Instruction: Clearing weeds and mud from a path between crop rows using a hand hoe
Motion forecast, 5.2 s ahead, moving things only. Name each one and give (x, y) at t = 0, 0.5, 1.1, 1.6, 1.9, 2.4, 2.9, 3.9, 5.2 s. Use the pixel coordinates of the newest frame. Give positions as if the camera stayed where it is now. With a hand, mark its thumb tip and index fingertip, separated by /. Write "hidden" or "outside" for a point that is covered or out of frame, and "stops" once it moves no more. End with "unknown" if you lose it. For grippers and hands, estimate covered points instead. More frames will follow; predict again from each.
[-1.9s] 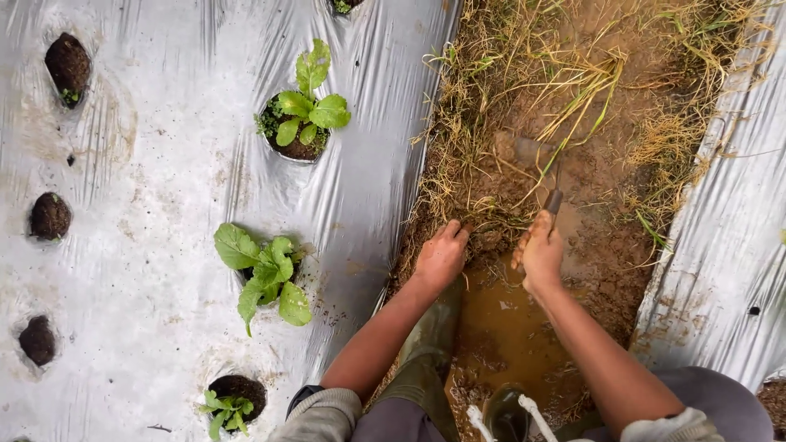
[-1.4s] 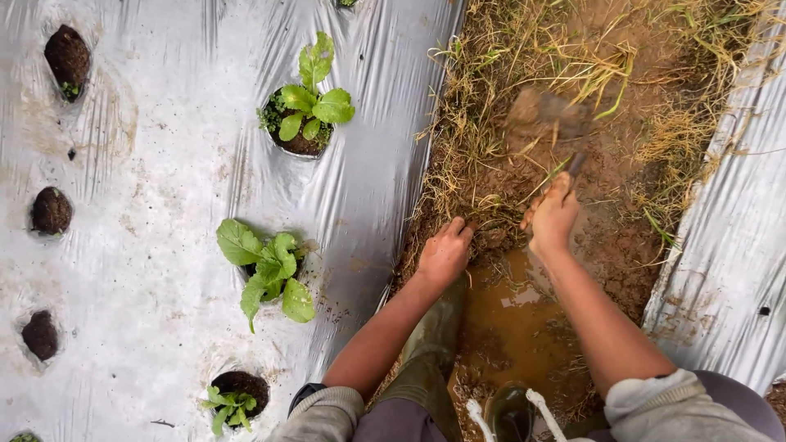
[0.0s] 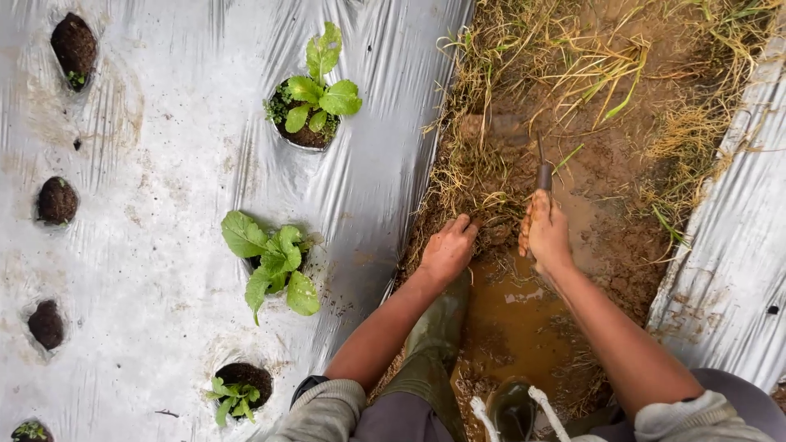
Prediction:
small hand hoe: (542, 162) (537, 162) (521, 247) (542, 171) (548, 159) (545, 175) (534, 172) (527, 197) (570, 266)
clump of muddy weeds: (488, 204) (488, 204) (487, 223) (487, 224) (486, 226) (487, 224) (485, 229) (485, 231) (518, 240)
left hand: (465, 239)/(474, 232) (465, 239)/(476, 227) (464, 248)/(476, 246) (466, 242)/(475, 242) (472, 244)/(478, 243) (471, 243)/(476, 244) (471, 248)/(474, 251) (467, 255)/(473, 255) (497, 258)/(501, 261)
right hand: (545, 194)/(527, 214) (537, 194)/(520, 212) (514, 281)/(506, 298) (539, 207)/(522, 224) (541, 189)/(521, 206) (544, 210)/(523, 227) (530, 205)/(511, 221) (529, 226)/(518, 246) (559, 297)/(543, 311)

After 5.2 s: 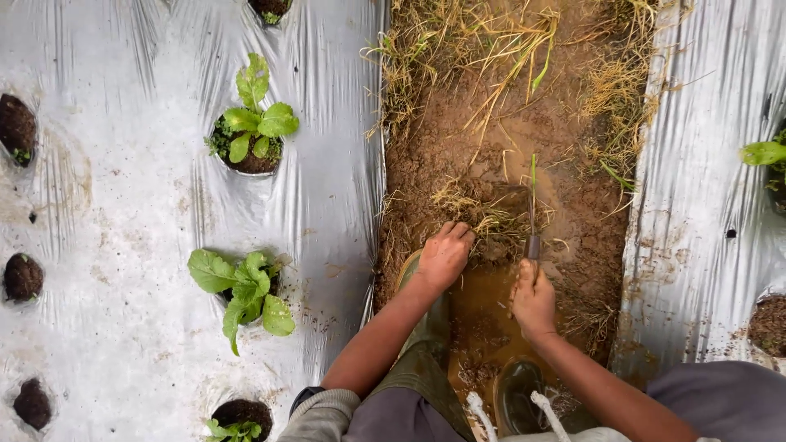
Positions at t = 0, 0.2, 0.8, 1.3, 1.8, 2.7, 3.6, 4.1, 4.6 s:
small hand hoe: (532, 231) (563, 204) (570, 164) (553, 234) (522, 221) (501, 111) (591, 99) (561, 93) (572, 81)
clump of muddy weeds: (479, 217) (488, 221) (488, 222) (495, 221) (479, 189) (458, 92) (471, 95) (470, 82) (471, 81)
left hand: (464, 240)/(468, 241) (461, 239)/(466, 239) (461, 269)/(473, 239) (461, 257)/(470, 244) (442, 224)/(455, 204) (441, 140)/(439, 111) (450, 136)/(444, 112) (446, 129)/(444, 106) (442, 125)/(446, 106)
right hand: (528, 263)/(517, 280) (554, 233)/(537, 248) (564, 194)/(548, 209) (540, 266)/(525, 280) (515, 236)/(499, 257) (490, 141)/(483, 159) (574, 118)/(547, 135) (538, 117)/(513, 135) (562, 109)/(536, 128)

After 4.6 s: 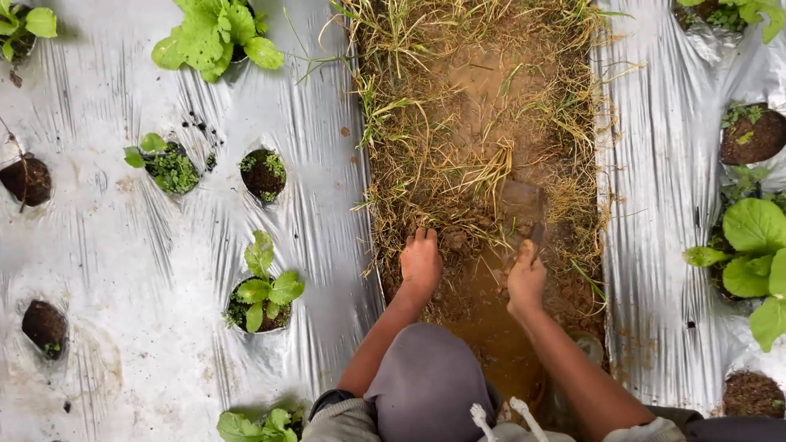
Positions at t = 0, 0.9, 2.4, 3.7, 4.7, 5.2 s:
small hand hoe: (536, 221) (573, 146) (512, 233) (542, 184) (541, 156) (536, 157)
clump of muddy weeds: (450, 216) (444, 218) (445, 228) (439, 229) stops
left hand: (430, 255)/(431, 240) (432, 258)/(430, 240) (433, 268)/(431, 249) (423, 273)/(425, 266) (424, 267)/(428, 262) (422, 266)/(426, 260)
right hand: (531, 246)/(512, 259) (566, 168)/(548, 181) (505, 257)/(489, 272) (532, 201)/(516, 217) (533, 178)/(519, 197) (535, 178)/(520, 197)

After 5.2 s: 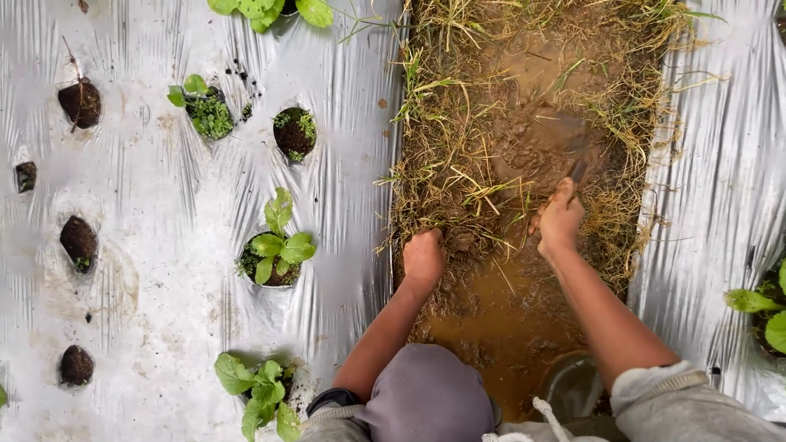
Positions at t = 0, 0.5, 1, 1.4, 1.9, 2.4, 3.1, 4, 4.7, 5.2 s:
small hand hoe: (577, 161) (577, 153) (560, 131) (538, 150) (519, 226) (504, 240) (538, 166) (510, 166) (500, 166) (492, 226)
clump of muddy weeds: (458, 216) (458, 215) (455, 212) (456, 213) (456, 218) (447, 235) (447, 227) (445, 224) stops
left hand: (436, 255)/(441, 250) (435, 253)/(442, 249) (435, 253)/(441, 248) (435, 253)/(441, 249) (434, 262)/(438, 255) (433, 287)/(435, 279) (433, 278)/(440, 276) stops
right hand: (572, 184)/(551, 201) (571, 175)/(548, 191) (559, 151)/(536, 167) (536, 173)/(520, 192) (510, 243)/(494, 263) (502, 266)/(491, 286) (532, 187)/(511, 202) (509, 195)/(493, 214) (501, 192)/(488, 212) (492, 247)/(484, 271)

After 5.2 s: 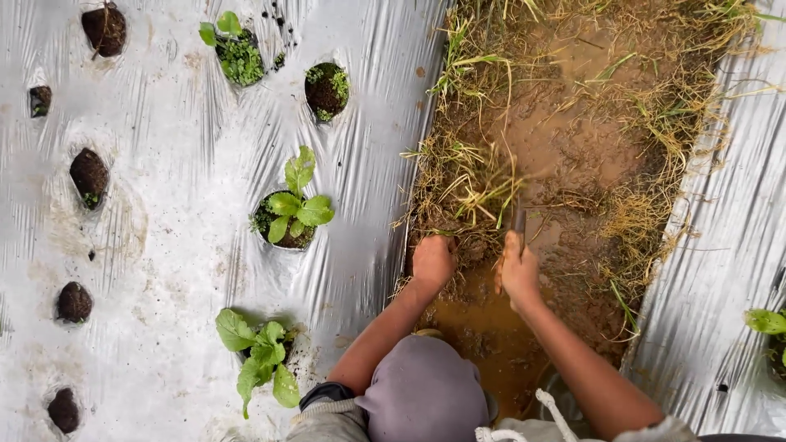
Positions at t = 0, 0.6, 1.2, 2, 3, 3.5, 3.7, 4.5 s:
small hand hoe: (517, 212) (492, 259) (549, 188) (525, 145) (485, 199) (488, 218) (489, 242) (490, 274)
clump of muddy weeds: (464, 203) (455, 204) (466, 207) (455, 202) (446, 214) (447, 215) (449, 217) (458, 235)
left hand: (448, 259)/(454, 258) (433, 249)/(445, 230) (445, 253)/(454, 211) (441, 244)/(451, 220) (455, 282)/(449, 237) (444, 266)/(449, 238) (438, 259)/(445, 240) (448, 296)/(455, 253)
right hand: (514, 234)/(502, 258) (482, 281)/(493, 284) (539, 215)/(516, 229) (519, 172)/(499, 185) (486, 213)/(480, 238) (492, 236)/(481, 242) (487, 257)/(476, 272) (489, 287)/(478, 305)

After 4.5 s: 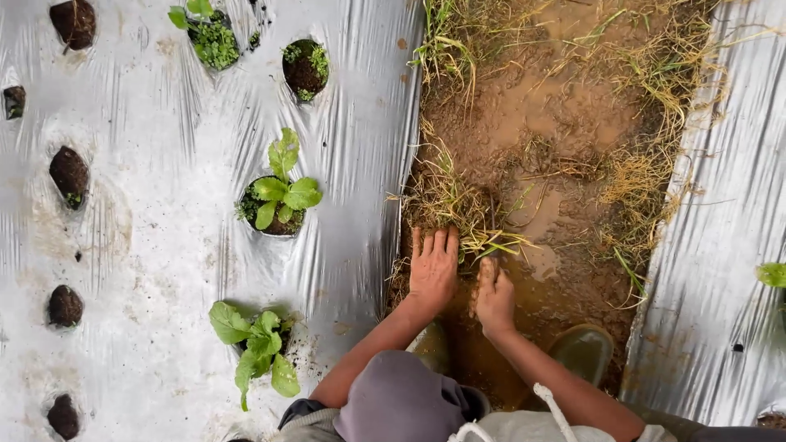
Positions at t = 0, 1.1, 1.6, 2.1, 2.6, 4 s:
small hand hoe: (490, 249) (558, 232) (568, 165) (565, 161) (558, 207) (517, 288)
clump of muddy weeds: (454, 211) (491, 208) (494, 206) (491, 205) (496, 209) (496, 217)
left hand: (448, 275)/(453, 231) (462, 261)/(473, 229) (473, 270)/(476, 230) (466, 264)/(475, 228) (471, 268)/(477, 228) (476, 266)/(483, 228)
right hand: (490, 263)/(480, 282) (544, 265)/(528, 265) (565, 192)/(548, 214) (563, 188)/(542, 206) (533, 230)/(533, 245) (492, 300)/(504, 305)

